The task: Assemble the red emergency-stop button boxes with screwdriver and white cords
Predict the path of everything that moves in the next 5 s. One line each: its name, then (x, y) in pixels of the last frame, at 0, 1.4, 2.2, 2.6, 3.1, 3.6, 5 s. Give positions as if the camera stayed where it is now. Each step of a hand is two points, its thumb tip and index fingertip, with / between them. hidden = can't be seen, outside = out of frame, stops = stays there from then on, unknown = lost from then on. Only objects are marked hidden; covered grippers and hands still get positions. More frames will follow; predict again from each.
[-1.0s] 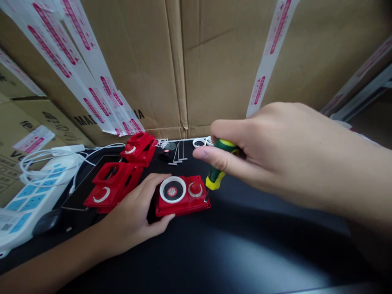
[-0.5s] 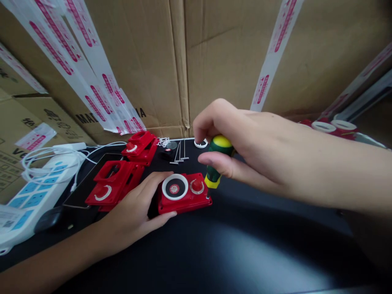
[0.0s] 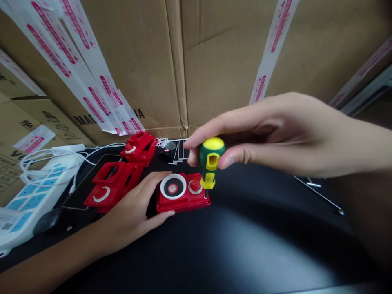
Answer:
green and yellow screwdriver: (211, 163) (220, 163) (214, 168) (221, 159) (213, 163) (221, 164) (223, 162)
right hand: (216, 161)/(186, 150) (215, 167)/(206, 164) (229, 172)/(203, 181) (195, 152)/(208, 140) (216, 174)/(199, 169) (227, 173)/(203, 164) (208, 164)/(212, 147)

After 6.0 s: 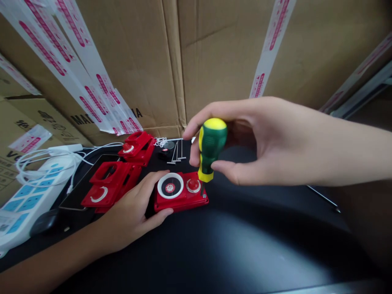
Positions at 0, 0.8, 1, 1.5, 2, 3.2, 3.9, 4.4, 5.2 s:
green and yellow screwdriver: (209, 153) (204, 189) (202, 194) (224, 124) (224, 125) (215, 195) (246, 169) (237, 176) (209, 198)
red box cover with round hole: (181, 189) (180, 189) (180, 189) (180, 191) (180, 189) (180, 190) (226, 170) (218, 169) (218, 169)
red box base with switch block: (181, 203) (180, 204) (180, 204) (180, 205) (181, 203) (167, 200) (184, 192) stops
white plastic ring: (170, 186) (170, 187) (170, 187) (169, 187) (170, 187) (178, 184) (221, 167) stops
black button with red label: (170, 188) (169, 189) (169, 188) (169, 190) (170, 189) (178, 186) (175, 188) (176, 187) (178, 187)
left hand: (170, 206)/(170, 175) (170, 205)/(171, 175) (169, 205)/(171, 175) (166, 205)/(163, 171) (168, 206)/(168, 176) (166, 209)/(163, 167) (163, 208)/(166, 176) stops
right hand: (211, 165)/(189, 148) (206, 196)/(212, 192) (209, 197)/(213, 200) (217, 128)/(216, 126) (212, 130)/(213, 124) (201, 210)/(192, 166) (235, 183)/(227, 159) unknown

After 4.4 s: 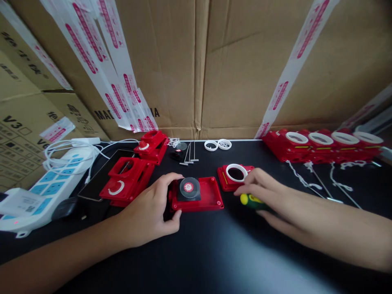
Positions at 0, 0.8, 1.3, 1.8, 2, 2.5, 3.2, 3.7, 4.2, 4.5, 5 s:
green and yellow screwdriver: (258, 185) (243, 204) stops
clear round disc: (190, 186) (192, 187) (194, 167) (186, 145) (184, 144) stops
black button with red label: (189, 189) (192, 189) (193, 190) (193, 189) (193, 189) (193, 190) (190, 190) (176, 146) (177, 152) (174, 153) (173, 153)
left hand: (175, 207)/(182, 177) (178, 209)/(182, 179) (179, 210)/(180, 184) stops

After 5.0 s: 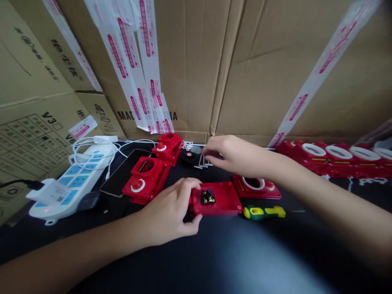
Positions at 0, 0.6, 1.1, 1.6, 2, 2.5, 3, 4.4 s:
red box cover with round hole: (257, 187) (261, 185) (276, 242) (234, 244) (233, 237) (236, 237) stops
red box base with switch block: (216, 198) (211, 193) (212, 184) stops
white plastic ring: (254, 181) (253, 181) (263, 236) (221, 237) (220, 231) (223, 233) (223, 234) (225, 235)
left hand: (196, 213)/(201, 188) (191, 205)/(198, 179) (192, 194)/(198, 175) (212, 270)/(215, 225) (209, 250)/(215, 222) (212, 254)/(220, 226) (214, 260)/(210, 231) (213, 262)/(208, 228)
right hand: (206, 157)/(203, 159) (256, 192)/(248, 166) (260, 257)/(244, 213) (225, 277)/(216, 227) (223, 256)/(217, 221) (220, 259)/(221, 218) (227, 254)/(219, 219) (236, 253)/(214, 221)

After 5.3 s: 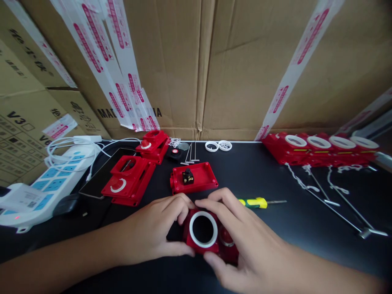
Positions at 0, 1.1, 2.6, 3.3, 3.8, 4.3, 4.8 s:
white plastic ring: (203, 229) (205, 236) (205, 233) (204, 231) (205, 234) (230, 190) (238, 140)
left hand: (196, 252)/(180, 225) (197, 257)/(178, 232) (196, 260)/(178, 231) (196, 257)/(179, 230) (194, 256)/(177, 231) (193, 259)/(177, 230) (191, 262)/(176, 231)
right hand: (210, 250)/(194, 209) (195, 263)/(195, 212) (204, 252)/(202, 229) (212, 252)/(206, 222) (202, 251)/(210, 226) (232, 200)/(230, 181) (240, 145)/(243, 138)

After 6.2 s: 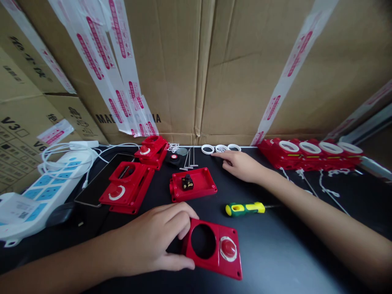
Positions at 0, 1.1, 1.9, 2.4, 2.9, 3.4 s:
red box cover with round hole: (214, 246) (209, 232) (193, 178) (197, 182) (174, 178) (168, 176)
red box base with switch block: (193, 185) (193, 185) (193, 185) (197, 193) (174, 189) (167, 187)
left hand: (192, 272)/(177, 240) (183, 245)/(180, 231) (178, 191)/(173, 170) (184, 192)/(184, 172) (181, 244)/(187, 257) (182, 241)/(186, 246)
right hand: (215, 166)/(212, 158) (310, 141)/(301, 142) (243, 172)/(237, 173) (211, 197)/(205, 165) (186, 197)/(192, 181) (175, 194)/(186, 177)

